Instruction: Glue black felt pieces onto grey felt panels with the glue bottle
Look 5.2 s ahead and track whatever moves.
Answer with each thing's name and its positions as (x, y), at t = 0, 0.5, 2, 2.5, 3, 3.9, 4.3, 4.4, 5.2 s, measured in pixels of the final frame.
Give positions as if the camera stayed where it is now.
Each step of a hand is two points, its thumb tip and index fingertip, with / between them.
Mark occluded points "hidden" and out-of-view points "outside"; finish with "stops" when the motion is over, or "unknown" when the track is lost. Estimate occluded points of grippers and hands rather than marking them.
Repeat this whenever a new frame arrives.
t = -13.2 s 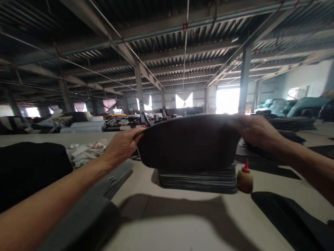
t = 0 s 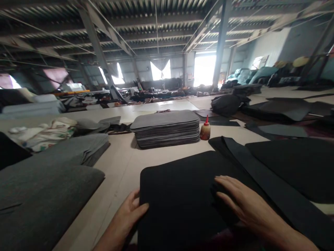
rounded black felt panel: (185, 202) (180, 184) stops
glue bottle with red nozzle: (206, 130) (206, 130) (205, 130) (197, 138) (183, 155) (140, 202) (141, 200) (140, 201) (140, 175)
left hand: (150, 201)/(146, 188) (136, 185)/(130, 176) unknown
right hand: (219, 194)/(213, 180) (194, 201)/(191, 184) (206, 130)/(209, 128) unknown

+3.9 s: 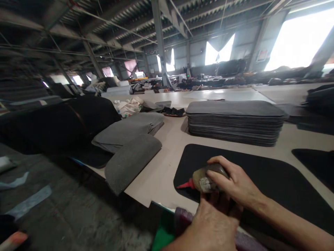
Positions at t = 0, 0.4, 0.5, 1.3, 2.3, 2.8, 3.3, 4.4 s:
glue bottle with red nozzle: (205, 180) (205, 178) (205, 179) (200, 156) (247, 144) (326, 160) outside (279, 210)
left hand: outside/(245, 194) outside/(244, 199) outside/(244, 200) (250, 241)/(241, 205) (257, 248)/(240, 201) (216, 184)/(209, 164) (218, 184)/(207, 160) (206, 157)/(207, 156)
right hand: (211, 171)/(208, 166) (210, 167)/(207, 166) (209, 169)/(206, 166) (201, 147)/(200, 147) (246, 132)/(247, 132) (332, 146)/(330, 149) outside (283, 195)/(272, 190)

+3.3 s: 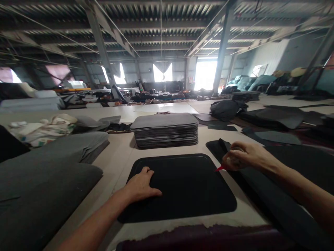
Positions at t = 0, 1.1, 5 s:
glue bottle with red nozzle: (232, 162) (187, 197) (203, 134)
long black felt strip: (261, 188) (261, 188) (257, 183)
left hand: (161, 193)/(154, 173) (151, 170)/(153, 169) unknown
right hand: (230, 150)/(230, 150) (190, 183)/(187, 181) (230, 150)/(234, 152)

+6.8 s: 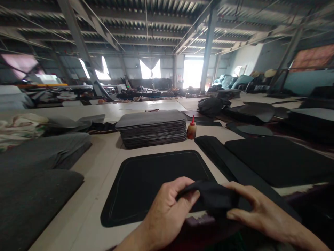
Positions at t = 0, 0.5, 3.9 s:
long black felt strip: (214, 197) (162, 195) (171, 202)
left hand: (201, 191)/(201, 202) (116, 188)/(109, 185) (105, 207)/(104, 213)
right hand: (228, 211)/(218, 189) (229, 183)/(232, 186) unknown

